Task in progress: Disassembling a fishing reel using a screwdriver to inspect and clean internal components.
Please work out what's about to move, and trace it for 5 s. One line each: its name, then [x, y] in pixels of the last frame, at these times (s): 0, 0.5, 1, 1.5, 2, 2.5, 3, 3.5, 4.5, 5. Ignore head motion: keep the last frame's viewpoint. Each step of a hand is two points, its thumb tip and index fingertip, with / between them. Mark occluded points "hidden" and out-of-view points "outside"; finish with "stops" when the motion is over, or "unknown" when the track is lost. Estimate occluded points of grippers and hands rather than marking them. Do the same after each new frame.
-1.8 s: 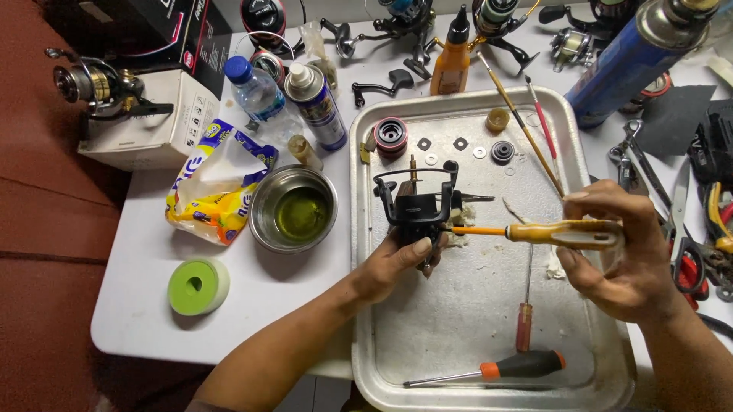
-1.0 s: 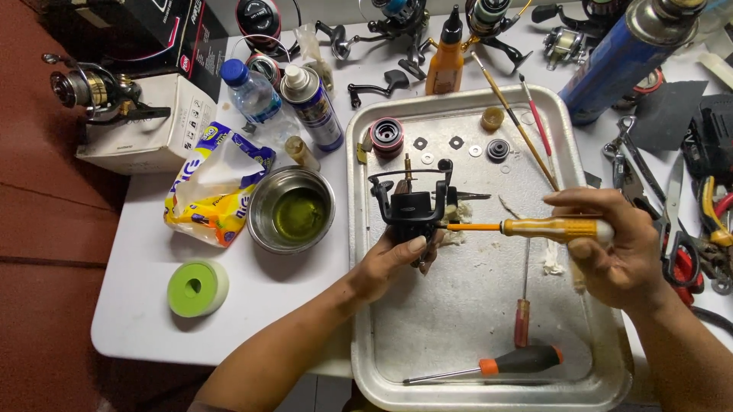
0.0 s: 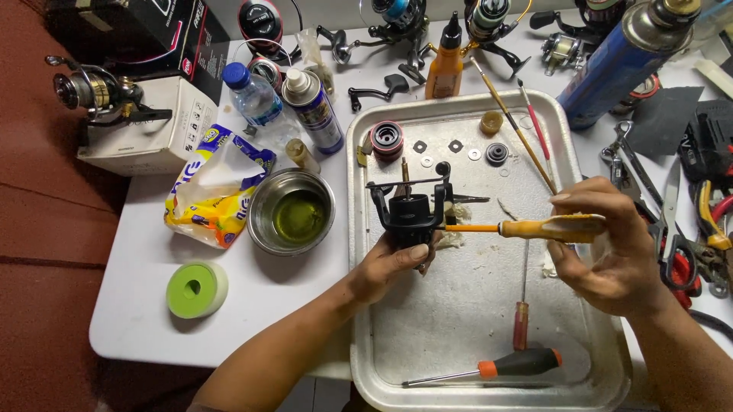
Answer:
black spinning reel body: [410, 216] [405, 212] [388, 204] [385, 201] [414, 225] [416, 237] [420, 234] [414, 229] [442, 258] [449, 259]
yellow-handled screwdriver: [522, 229] [518, 221] [527, 202] [467, 259] [468, 263] stops
left hand: [426, 250]/[438, 245] [422, 247]/[439, 234] [404, 237]/[424, 207] [364, 208]/[417, 192] [416, 255]/[434, 211] [414, 268]/[432, 219] [418, 258]/[445, 223] [400, 230]/[430, 221] [435, 287]/[436, 203] [434, 292]/[444, 205]
right hand: [551, 241]/[563, 205] [545, 236]/[550, 222] [574, 201]/[560, 191] [496, 270]/[482, 255] [489, 260]/[482, 241] [459, 250]/[456, 231] [453, 231]/[448, 235] [443, 243]/[447, 246] [457, 231]/[450, 228] [465, 239]/[471, 242]

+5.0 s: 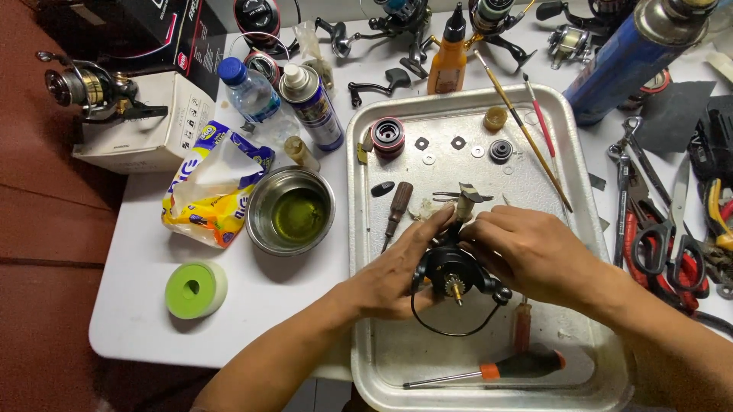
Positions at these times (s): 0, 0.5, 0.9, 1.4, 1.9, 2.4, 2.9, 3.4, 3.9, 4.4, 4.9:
black spinning reel body: [451, 262] [449, 264] [432, 241] [358, 201] [324, 184] [328, 182] [320, 188] [382, 213] [398, 215] [408, 214] [410, 213]
small brown-handled screwdriver: [397, 209] [397, 209] [397, 209] [397, 209] [397, 209] [397, 209] [454, 202] [673, 198] [669, 208] stops
black reel side cover: hidden hidden hidden [377, 211] [343, 191] [349, 191] [340, 193] [398, 224] [415, 227] [425, 225] [425, 226]
left hand: [436, 295]/[447, 207] [444, 298]/[449, 203] [426, 268]/[448, 203] [336, 223]/[373, 162] [301, 209]/[333, 147] [308, 207]/[338, 147] [297, 215]/[330, 151] [360, 222]/[400, 177] [384, 226]/[417, 199] [393, 222]/[416, 201] [398, 218]/[424, 200]
right hand: [467, 242]/[473, 244] [472, 246]/[481, 254] [467, 248]/[470, 258] [475, 241]/[481, 238] [384, 243]/[387, 235] [392, 235]/[384, 227] [460, 205]/[457, 193] [660, 193]/[682, 171] [493, 246]/[495, 225] [426, 255]/[443, 252] [439, 251]/[447, 250]

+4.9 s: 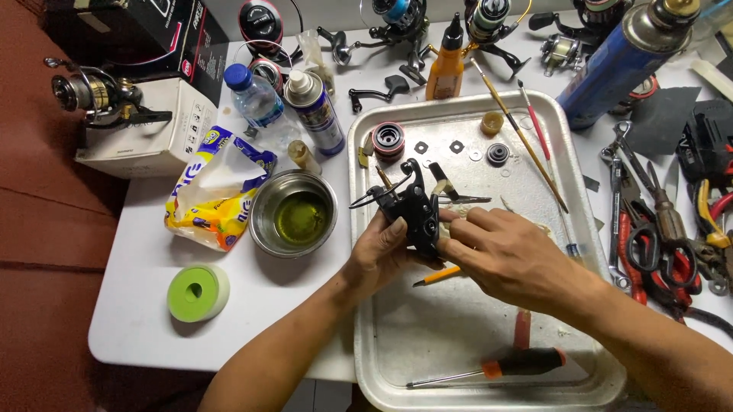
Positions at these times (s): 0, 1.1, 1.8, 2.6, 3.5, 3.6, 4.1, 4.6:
black spinning reel body: [413, 213] [357, 182] [401, 204] [419, 215] [419, 218] [405, 203] [387, 196] [386, 201]
yellow-handled screwdriver: [454, 270] [454, 270] [454, 270] [454, 270] [454, 270] [454, 270] [486, 249] [494, 219]
black reel side cover: [428, 227] [368, 194] [415, 217] hidden hidden hidden hidden hidden
left hand: [403, 218]/[427, 201] [337, 199]/[366, 161] [381, 210]/[415, 185] [437, 233]/[434, 205] [414, 215]/[431, 219] [392, 200]/[418, 210] [382, 224]/[409, 205] [385, 228]/[411, 206]
right hand: [443, 250]/[451, 249] [387, 244]/[395, 235] [450, 216]/[444, 211] [446, 230]/[440, 224] [450, 235]/[447, 227] [461, 231]/[465, 220] [509, 264]/[523, 255] [520, 239]/[511, 221]

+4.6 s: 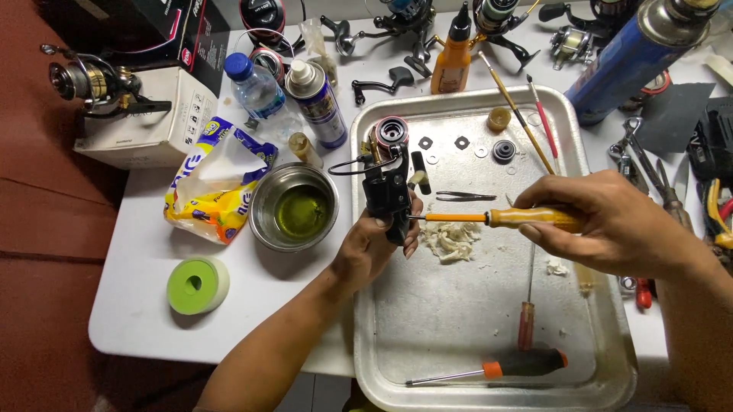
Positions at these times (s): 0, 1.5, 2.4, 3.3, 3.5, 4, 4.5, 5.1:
black spinning reel body: [388, 197] [399, 203] [400, 200] [401, 202] [403, 201] [402, 202] [401, 202] [390, 197]
yellow-handled screwdriver: [499, 217] [499, 222] [501, 218] [505, 212] [506, 212] [504, 212] [503, 211] [500, 201]
left hand: [387, 224]/[414, 202] [399, 233]/[427, 213] [401, 227]/[422, 204] [403, 232]/[426, 205] [404, 234]/[427, 212] [404, 231]/[426, 215] [403, 232]/[427, 213] [393, 227]/[416, 200]
right hand: [525, 238]/[516, 220] [514, 237]/[513, 222] [519, 243]/[509, 204] [527, 233]/[528, 159] [556, 227]/[526, 156] [550, 197]/[514, 162] [543, 204]/[510, 166] [529, 220]/[517, 196]

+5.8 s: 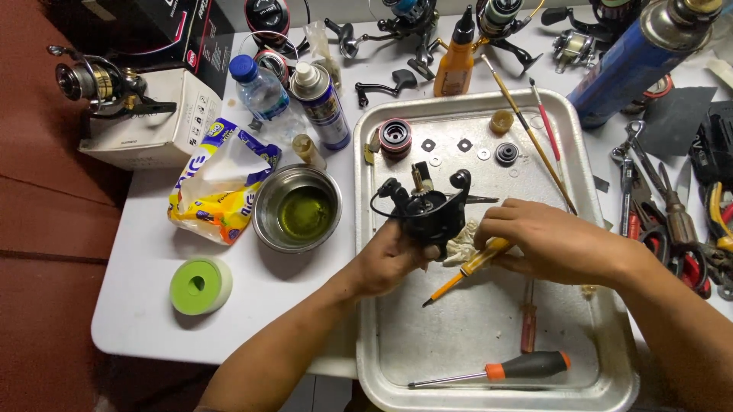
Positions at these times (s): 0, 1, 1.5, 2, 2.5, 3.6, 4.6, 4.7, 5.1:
black spinning reel body: [428, 216] [428, 229] [348, 175] [350, 174] [369, 193] [437, 235] [443, 241] stops
black reel side cover: hidden hidden hidden hidden hidden [453, 249] [458, 256] [459, 257] [463, 261]
left hand: [437, 251]/[442, 233] [459, 256]/[434, 219] [376, 188]/[375, 169] [379, 190]/[372, 169] [397, 218]/[371, 152] [428, 242]/[449, 209] [435, 246]/[453, 218] [430, 249]/[450, 222] [415, 246]/[466, 235]
right hand: [491, 265]/[484, 253] [467, 236]/[460, 233] [446, 239]/[442, 233] [380, 260]/[379, 256] [457, 248]/[448, 231] [472, 280]/[472, 238] [485, 278]/[475, 250] [473, 293]/[469, 233] [485, 274]/[460, 229]

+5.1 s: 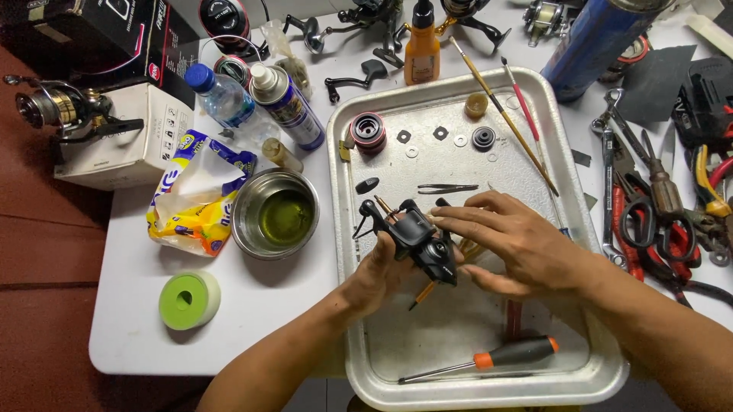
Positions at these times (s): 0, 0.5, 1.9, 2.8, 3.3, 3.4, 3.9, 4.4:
black spinning reel body: [419, 238] [434, 246] [435, 256] [421, 238] [404, 225] [404, 225] [400, 222] [392, 222]
black reel side cover: [438, 254] [458, 258] hidden [481, 217] stops
left hand: [385, 244]/[441, 227] [398, 257]/[449, 219] [449, 295]/[436, 221] [409, 273]/[425, 192] [382, 260]/[405, 175] [379, 260]/[402, 174] [380, 252]/[409, 180] [366, 214]/[414, 205]
right hand: [460, 266]/[431, 222] [465, 243]/[443, 235] [473, 256]/[457, 237] [501, 214]/[473, 198] [503, 208]/[475, 195] [502, 208]/[473, 197] [500, 211]/[468, 206] [496, 202]/[474, 213]

